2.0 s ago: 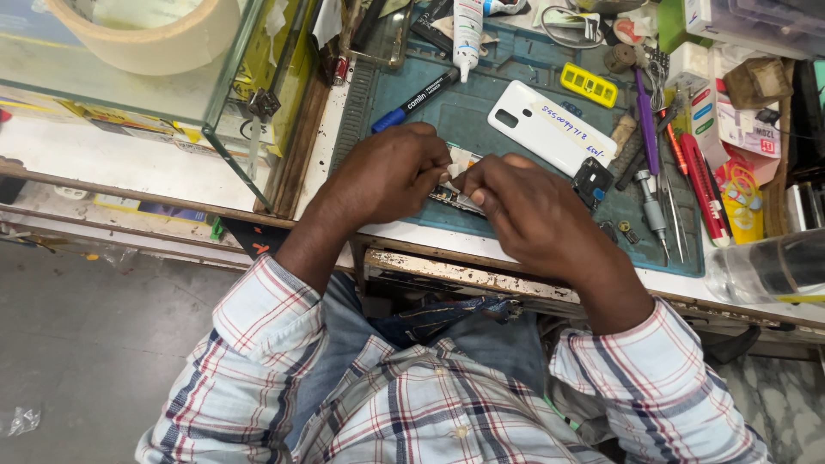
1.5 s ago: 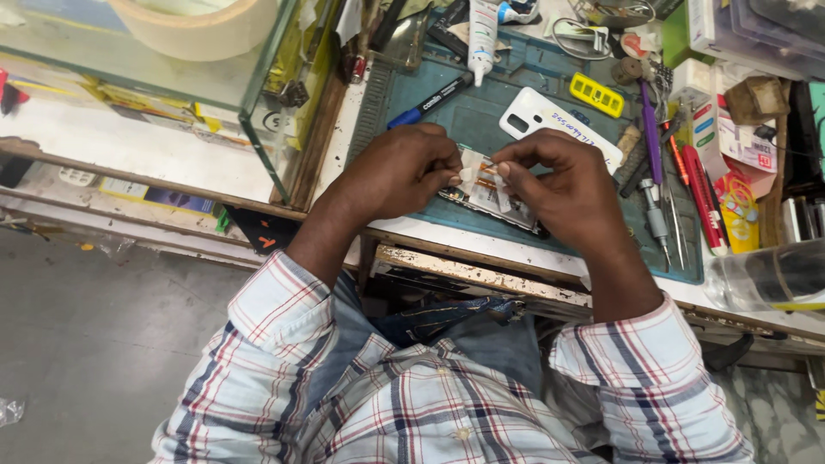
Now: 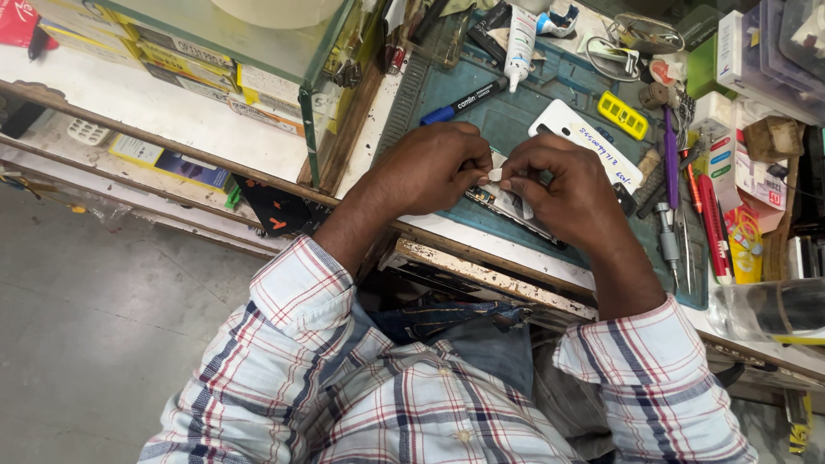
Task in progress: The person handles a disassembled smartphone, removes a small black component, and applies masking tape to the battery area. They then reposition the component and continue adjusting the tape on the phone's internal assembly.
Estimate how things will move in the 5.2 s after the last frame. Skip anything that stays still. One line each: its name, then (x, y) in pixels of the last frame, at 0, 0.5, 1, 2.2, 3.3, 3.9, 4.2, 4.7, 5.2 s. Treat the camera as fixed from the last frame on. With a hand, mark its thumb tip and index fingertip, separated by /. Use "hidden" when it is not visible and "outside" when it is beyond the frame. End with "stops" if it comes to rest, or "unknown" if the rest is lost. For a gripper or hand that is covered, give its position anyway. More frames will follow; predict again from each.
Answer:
small piece of masking tape: (495, 174) (496, 173) (496, 173) (497, 174) (497, 175) (494, 177) (492, 170) (486, 172) (486, 155)
right hand: (508, 183)/(509, 175) (505, 181)/(507, 173) (507, 183)/(508, 175) (503, 184)/(506, 179) (503, 182)/(505, 176) (516, 182)/(515, 177) (519, 195)/(522, 192) (511, 206)/(513, 196) (507, 213)/(510, 203)

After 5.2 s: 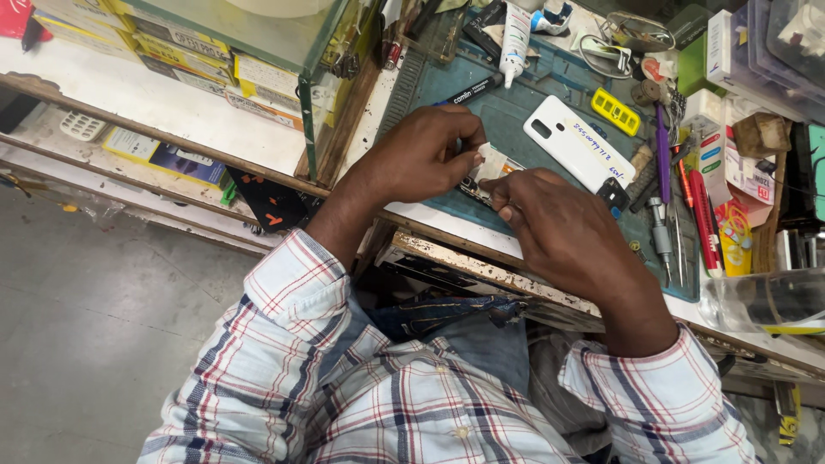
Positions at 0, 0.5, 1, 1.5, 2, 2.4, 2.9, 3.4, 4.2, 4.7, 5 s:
small piece of masking tape: (483, 152) (483, 166) (480, 165) (483, 167) (482, 163) (485, 154) (489, 163) (493, 174) (485, 173) (483, 173) hidden
left hand: (479, 162)/(470, 155) (478, 171)/(470, 162) (478, 172)/(467, 163) (480, 169)/(468, 162) (478, 171)/(467, 161) (477, 163)/(470, 155) (478, 175)/(475, 160) (479, 185)/(480, 172) (476, 186)/(487, 174) (476, 187)/(487, 175) (477, 202)/(485, 187)
right hand: (505, 209)/(507, 199) (510, 226)/(515, 219) (534, 209)/(537, 208) (509, 224)/(509, 212) (507, 223)/(509, 215) (521, 210)/(522, 204) (543, 199)/(544, 189) (542, 190)/(537, 180) (537, 211)/(526, 186) (541, 225)/(526, 188) (574, 201)/(568, 181)

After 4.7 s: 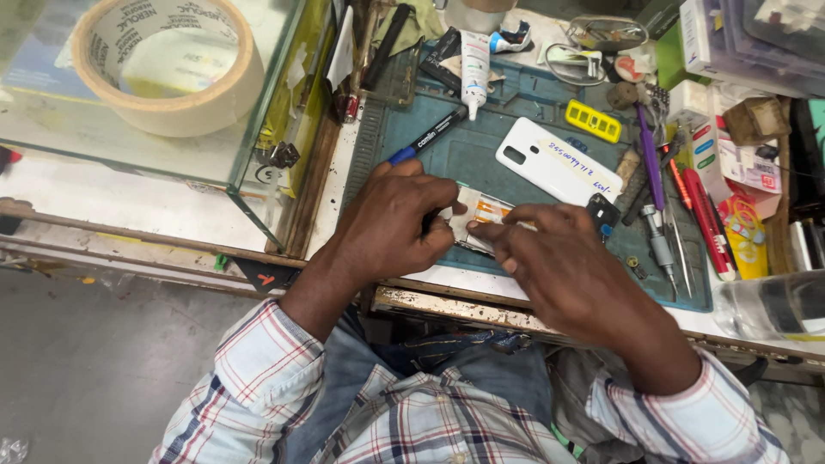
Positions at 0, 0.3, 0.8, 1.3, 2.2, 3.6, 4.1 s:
left hand: (441, 230)/(452, 215) (444, 245)/(450, 228) (455, 268)/(461, 239) (469, 257)/(474, 228) (485, 315)/(487, 304) (496, 325)/(499, 306) (461, 314)/(458, 283)
right hand: (510, 260)/(489, 226) (541, 230)/(533, 209) (587, 272)/(593, 268) (640, 281)/(644, 274) (674, 292)/(677, 282) (533, 260)/(545, 211) (491, 274)/(512, 183)

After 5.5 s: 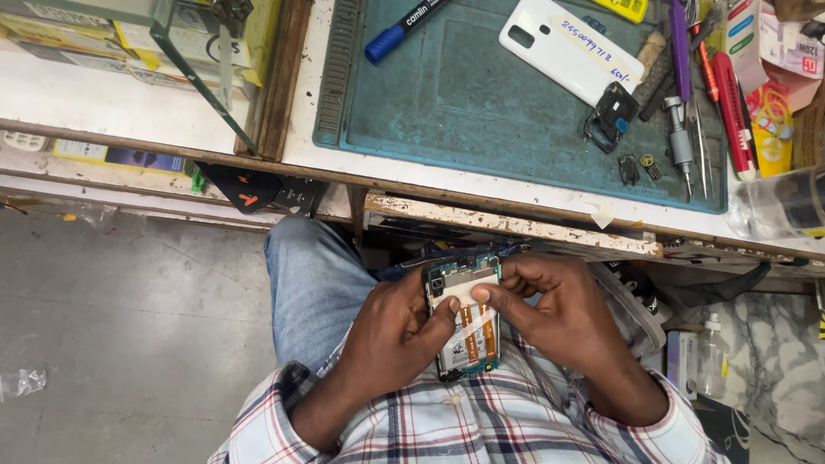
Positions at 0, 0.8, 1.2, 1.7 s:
left hand: (455, 305)/(457, 279) (474, 303)/(469, 287) (471, 302)/(473, 289) (468, 301)/(466, 290)
right hand: (480, 293)/(481, 289) (490, 299)/(491, 292) stops

